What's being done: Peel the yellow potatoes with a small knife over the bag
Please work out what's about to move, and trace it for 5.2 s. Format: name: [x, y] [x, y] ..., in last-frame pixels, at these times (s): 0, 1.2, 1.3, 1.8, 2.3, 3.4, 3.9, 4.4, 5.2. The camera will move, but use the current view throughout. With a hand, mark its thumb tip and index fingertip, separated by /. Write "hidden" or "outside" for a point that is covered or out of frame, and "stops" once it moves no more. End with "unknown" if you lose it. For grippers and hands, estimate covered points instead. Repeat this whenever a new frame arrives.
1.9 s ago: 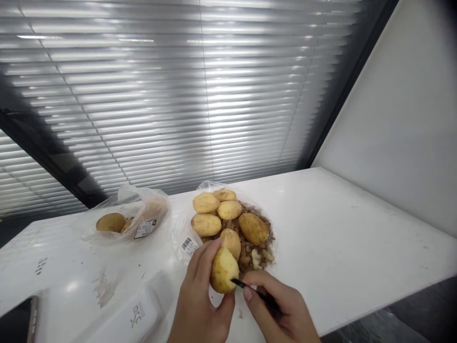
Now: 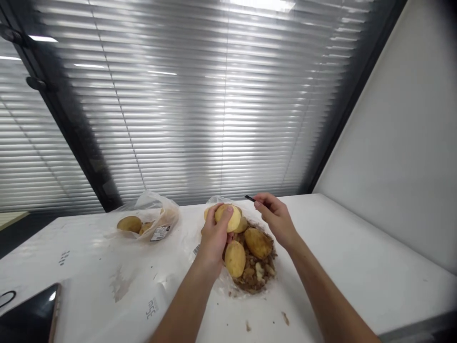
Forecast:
peeled yellow potato: [228, 217] [233, 226] [231, 230] [229, 230] [230, 232] [232, 237] [233, 239] stops
small black knife: [253, 200] [256, 227] [255, 229] [250, 231] [252, 232] stops
left hand: [233, 206]/[230, 208] [235, 216]/[231, 218] [233, 217]/[231, 217] [228, 216]/[229, 217] [229, 219]/[229, 219] [230, 223]/[232, 224] [231, 224]/[234, 227] [232, 227]/[235, 229] [232, 229]/[234, 230]
right hand: [254, 202]/[253, 203] [251, 226]/[251, 226] [251, 229]/[249, 229] [247, 230]/[243, 231] [246, 230]/[245, 235] [247, 234]/[246, 239] [247, 235]/[247, 240] stops

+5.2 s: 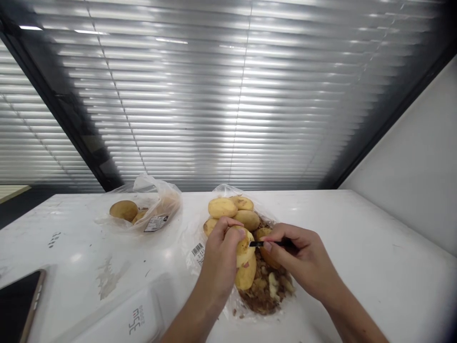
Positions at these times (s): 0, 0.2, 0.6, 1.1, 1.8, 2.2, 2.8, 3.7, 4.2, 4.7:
small black knife: [271, 244] [271, 247] [270, 246] [258, 244] stops
right hand: [264, 244]/[265, 250] [263, 245]/[264, 251] [262, 244]/[256, 246] [264, 244]/[248, 237] stops

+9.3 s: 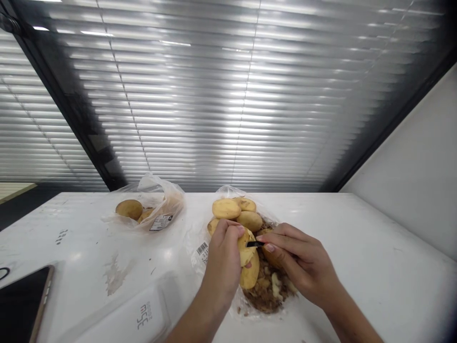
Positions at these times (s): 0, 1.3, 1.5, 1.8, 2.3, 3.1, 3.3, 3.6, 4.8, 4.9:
peeled yellow potato: [245, 247] [243, 247] [246, 248] [245, 247] [244, 242] [247, 230] [243, 228] [241, 229] [237, 232] [237, 232]
small black knife: [261, 245] [262, 245] [259, 247] [261, 245] [260, 241] [280, 229] [270, 230] [271, 236] [268, 248] [268, 248]
left hand: [239, 228]/[243, 232] [237, 227]/[241, 232] [238, 227]/[242, 234] [238, 227]/[242, 232] [238, 223]/[242, 225] [271, 232]/[243, 213] [268, 229]/[241, 213] [267, 233]/[235, 211] [252, 241]/[229, 216] [254, 238]/[229, 215]
right hand: [268, 245]/[252, 239] [269, 245]/[254, 239] [266, 246]/[251, 240] [268, 245]/[252, 239] [268, 243]/[253, 235] [278, 230]/[273, 229] [277, 237]/[269, 230] [269, 239]/[265, 240] [260, 239]/[267, 256] [261, 236]/[267, 255]

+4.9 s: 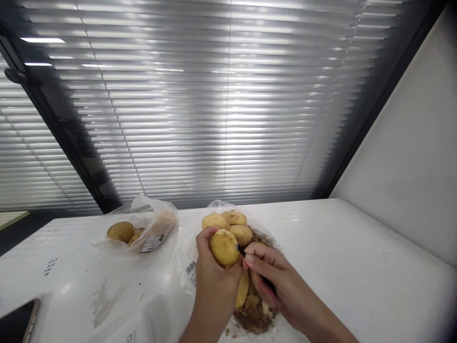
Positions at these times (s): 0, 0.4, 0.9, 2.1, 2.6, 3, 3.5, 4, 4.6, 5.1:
peeled yellow potato: [224, 249] [222, 248] [224, 249] [235, 255] [230, 254] [237, 259] [231, 254] stops
small black knife: [251, 263] [242, 251] [239, 249] [246, 247] [243, 250] stops
left hand: [241, 254]/[216, 232] [239, 250]/[216, 232] [240, 256]/[218, 237] [249, 277]/[231, 242] [243, 271]/[226, 238] [248, 267]/[233, 240] [246, 264]/[227, 238] [247, 261]/[229, 238] [248, 266]/[231, 240] [246, 257]/[227, 237]
right hand: [243, 251]/[252, 270] [248, 254]/[235, 254] [250, 259]/[234, 245] [255, 259]/[242, 243] [252, 263]/[241, 247] [253, 262]/[242, 247] [254, 262]/[243, 255] [255, 261]/[248, 267] [255, 262]/[246, 249] [254, 264]/[247, 253]

